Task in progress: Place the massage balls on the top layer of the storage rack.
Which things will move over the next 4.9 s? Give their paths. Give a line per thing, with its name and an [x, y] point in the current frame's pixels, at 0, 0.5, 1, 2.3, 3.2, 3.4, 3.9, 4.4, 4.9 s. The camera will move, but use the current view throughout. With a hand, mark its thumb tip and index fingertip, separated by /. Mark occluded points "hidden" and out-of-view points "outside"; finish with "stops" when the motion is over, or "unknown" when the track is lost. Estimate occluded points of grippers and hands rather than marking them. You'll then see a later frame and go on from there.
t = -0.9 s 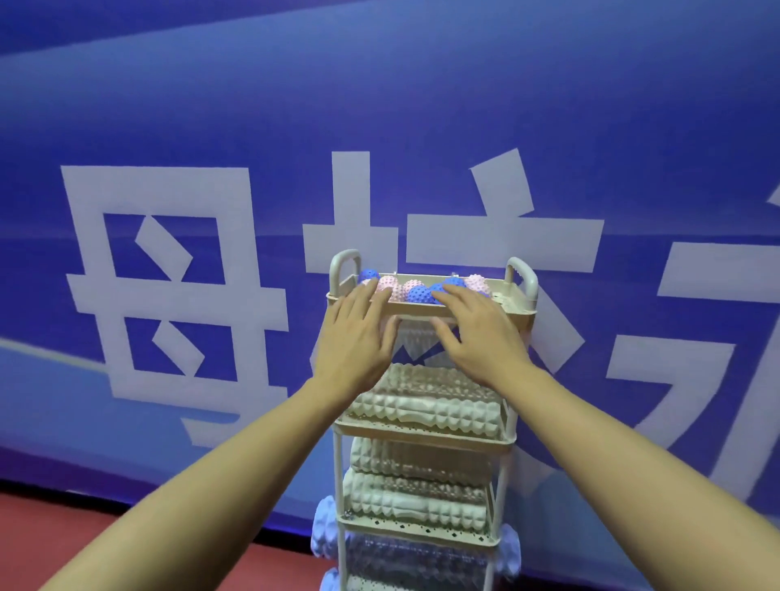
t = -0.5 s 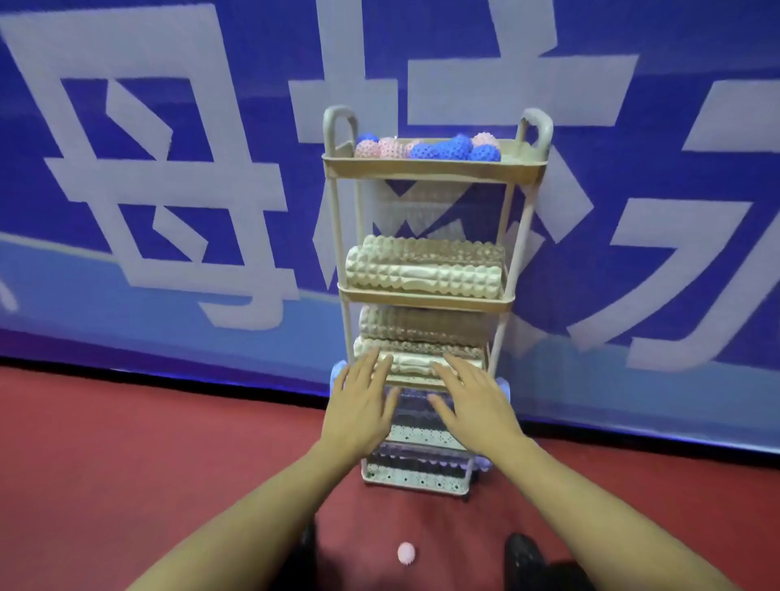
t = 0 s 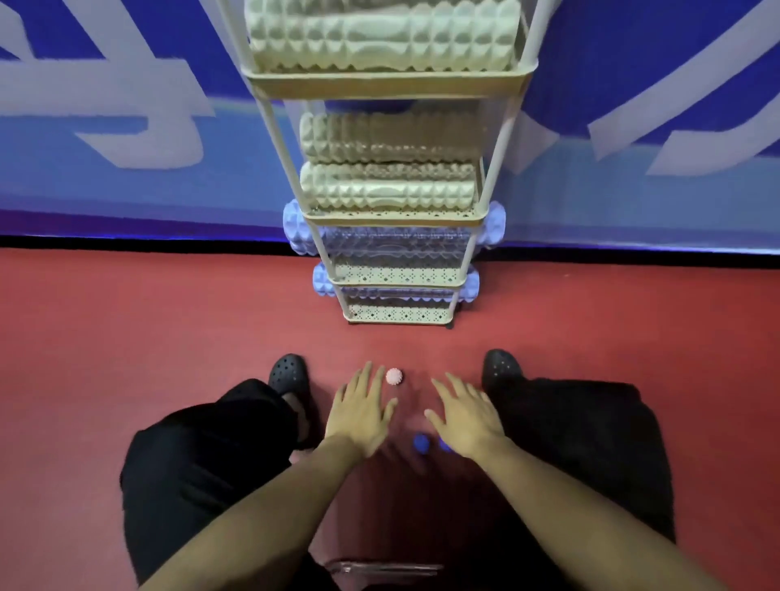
pink spiky massage ball: [394, 377] [394, 377] [396, 376] [346, 88] outside hidden hidden hidden hidden
blue peanut-shaped double massage ball: [446, 444] [446, 444] [448, 440] [439, 104] outside outside outside outside outside
left hand: [394, 397]/[379, 364] [405, 397]/[394, 379] [400, 386]/[398, 371] [366, 102]/[347, 53] outside outside outside outside outside
right hand: [426, 407]/[435, 372] [432, 429]/[450, 404] [442, 430]/[456, 422] [418, 105]/[451, 52] outside outside outside outside outside

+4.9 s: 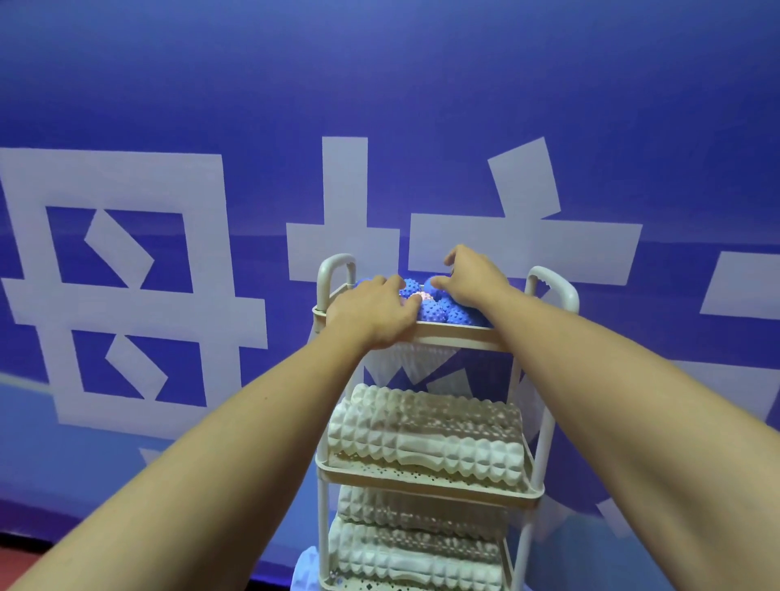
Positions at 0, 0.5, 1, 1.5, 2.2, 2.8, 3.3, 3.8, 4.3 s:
blue spiky massage ball: outside outside outside outside outside outside [531, 315] hidden hidden
left hand: [417, 295]/[399, 284] [417, 297]/[405, 276] outside outside outside outside [448, 440]/[431, 401] [456, 421]/[441, 392] [452, 416]/[439, 384]
right hand: [431, 279]/[448, 263] [443, 281]/[446, 272] outside outside outside outside [514, 327]/[541, 295] [525, 321]/[526, 307] [519, 344]/[520, 308]

